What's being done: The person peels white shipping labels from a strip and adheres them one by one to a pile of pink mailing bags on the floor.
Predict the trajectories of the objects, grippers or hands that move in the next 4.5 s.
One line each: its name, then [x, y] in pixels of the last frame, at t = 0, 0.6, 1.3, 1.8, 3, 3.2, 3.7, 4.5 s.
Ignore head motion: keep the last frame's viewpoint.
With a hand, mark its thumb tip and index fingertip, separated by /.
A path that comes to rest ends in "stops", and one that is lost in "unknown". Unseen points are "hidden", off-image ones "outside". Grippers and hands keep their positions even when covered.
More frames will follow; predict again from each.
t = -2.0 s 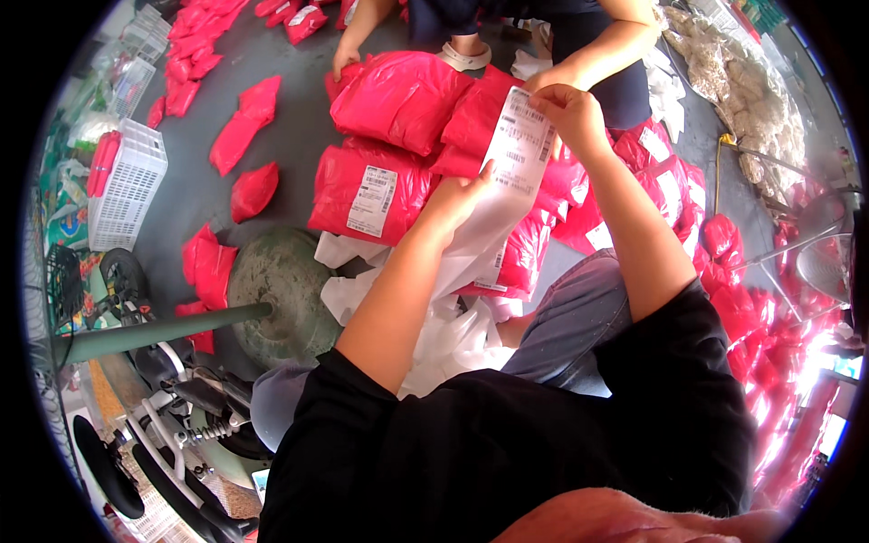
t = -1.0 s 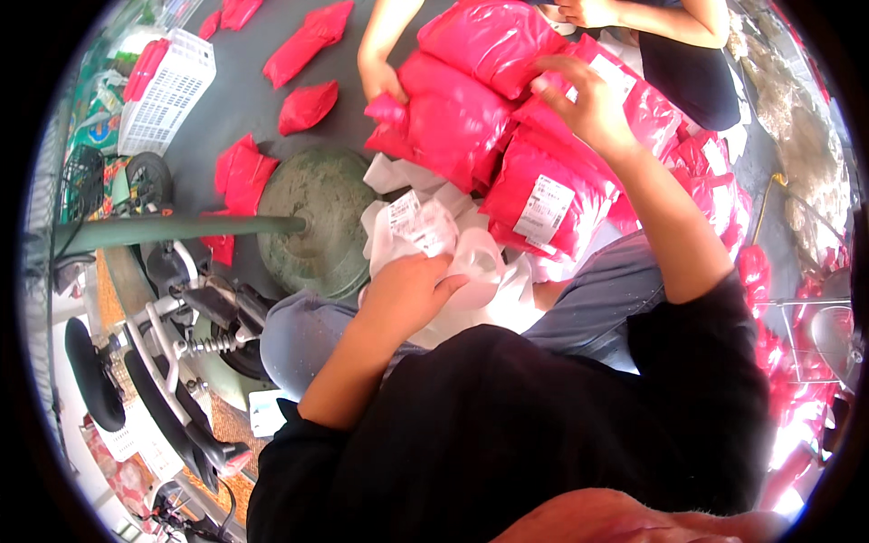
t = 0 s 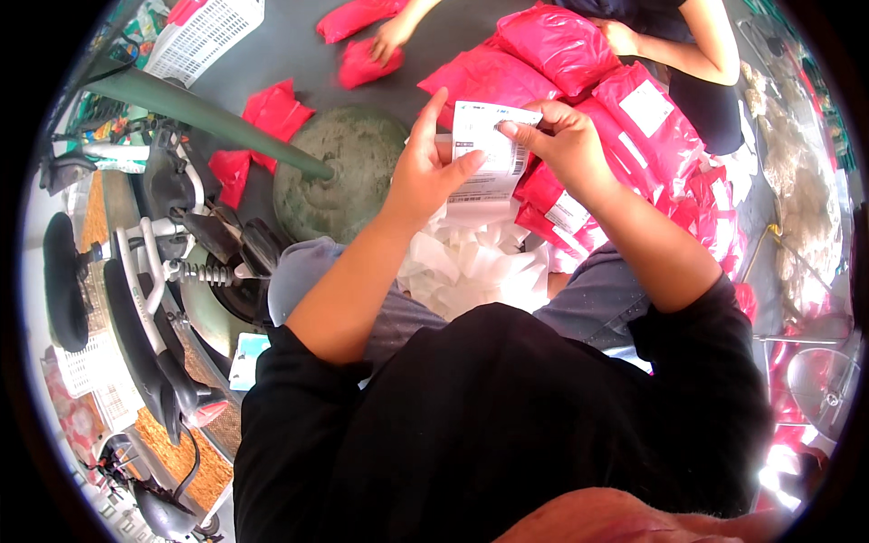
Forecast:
white label backing strip: [478, 212] [471, 196] [455, 166] [409, 168] [467, 325] [496, 276] [522, 253] [468, 224]
white shipping label: [489, 149] [494, 154] [517, 103] stops
white shipping label: hidden hidden hidden hidden [490, 278] [524, 233] [579, 201] [570, 201]
left hand: [480, 154]/[461, 104] [488, 148]/[482, 151] [430, 142]/[417, 177] [397, 186]/[390, 192] [482, 242]/[463, 183] [517, 215]/[516, 212] [537, 208]/[530, 230] [449, 226]/[442, 224]
right hand: [506, 131]/[507, 126] [499, 136]/[506, 129] [535, 80]/[544, 84] [502, 84]/[535, 56] [504, 237]/[511, 226] [540, 204]/[540, 199] [599, 177]/[600, 177] [573, 186]/[598, 163]

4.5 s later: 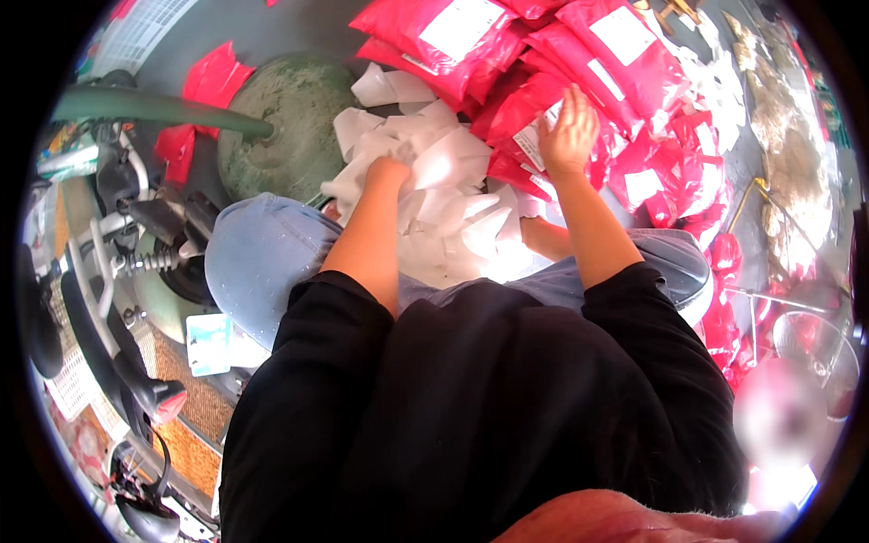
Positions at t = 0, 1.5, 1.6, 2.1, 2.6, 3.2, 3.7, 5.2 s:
white label backing strip: [428, 166] [415, 172] [399, 165] [415, 139] [375, 91] [331, 87] [373, 81] [467, 88]
white shipping label: hidden [478, 86] [464, 81] [451, 61] [446, 11] [426, 17] hidden [447, 11]
white shipping label: hidden hidden hidden hidden hidden hidden outside [478, 45]
left hand: [406, 169]/[399, 167] [445, 118]/[486, 93] [457, 99]/[475, 45] [454, 56]/[455, 68] [356, 38]/[355, 80] [294, 77]/[286, 87] [367, 21]/outside [480, 61]/[461, 71]
right hand: [543, 119]/[572, 94] [497, 57]/[505, 41] [498, 57]/[506, 51] [467, 29]/[471, 24] outside [437, 17]/outside outside [490, 46]/[482, 38]

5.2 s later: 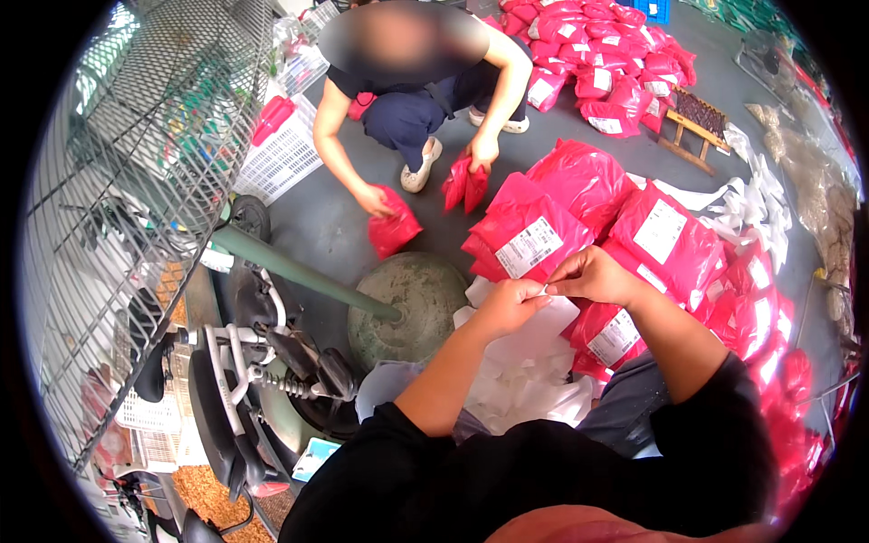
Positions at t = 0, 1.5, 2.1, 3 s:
white label backing strip: [540, 323] [479, 292] [454, 286] [446, 293]
white shipping label: [546, 291] [609, 123] [587, 171] [597, 186]
left hand: [549, 301]/[537, 308] [472, 279]/[476, 280] [442, 280]/[447, 280] [426, 299]/[431, 294]
right hand: [553, 294]/[548, 287] [626, 106]/[632, 107] [581, 204]/[584, 199] [637, 146]/[633, 147]

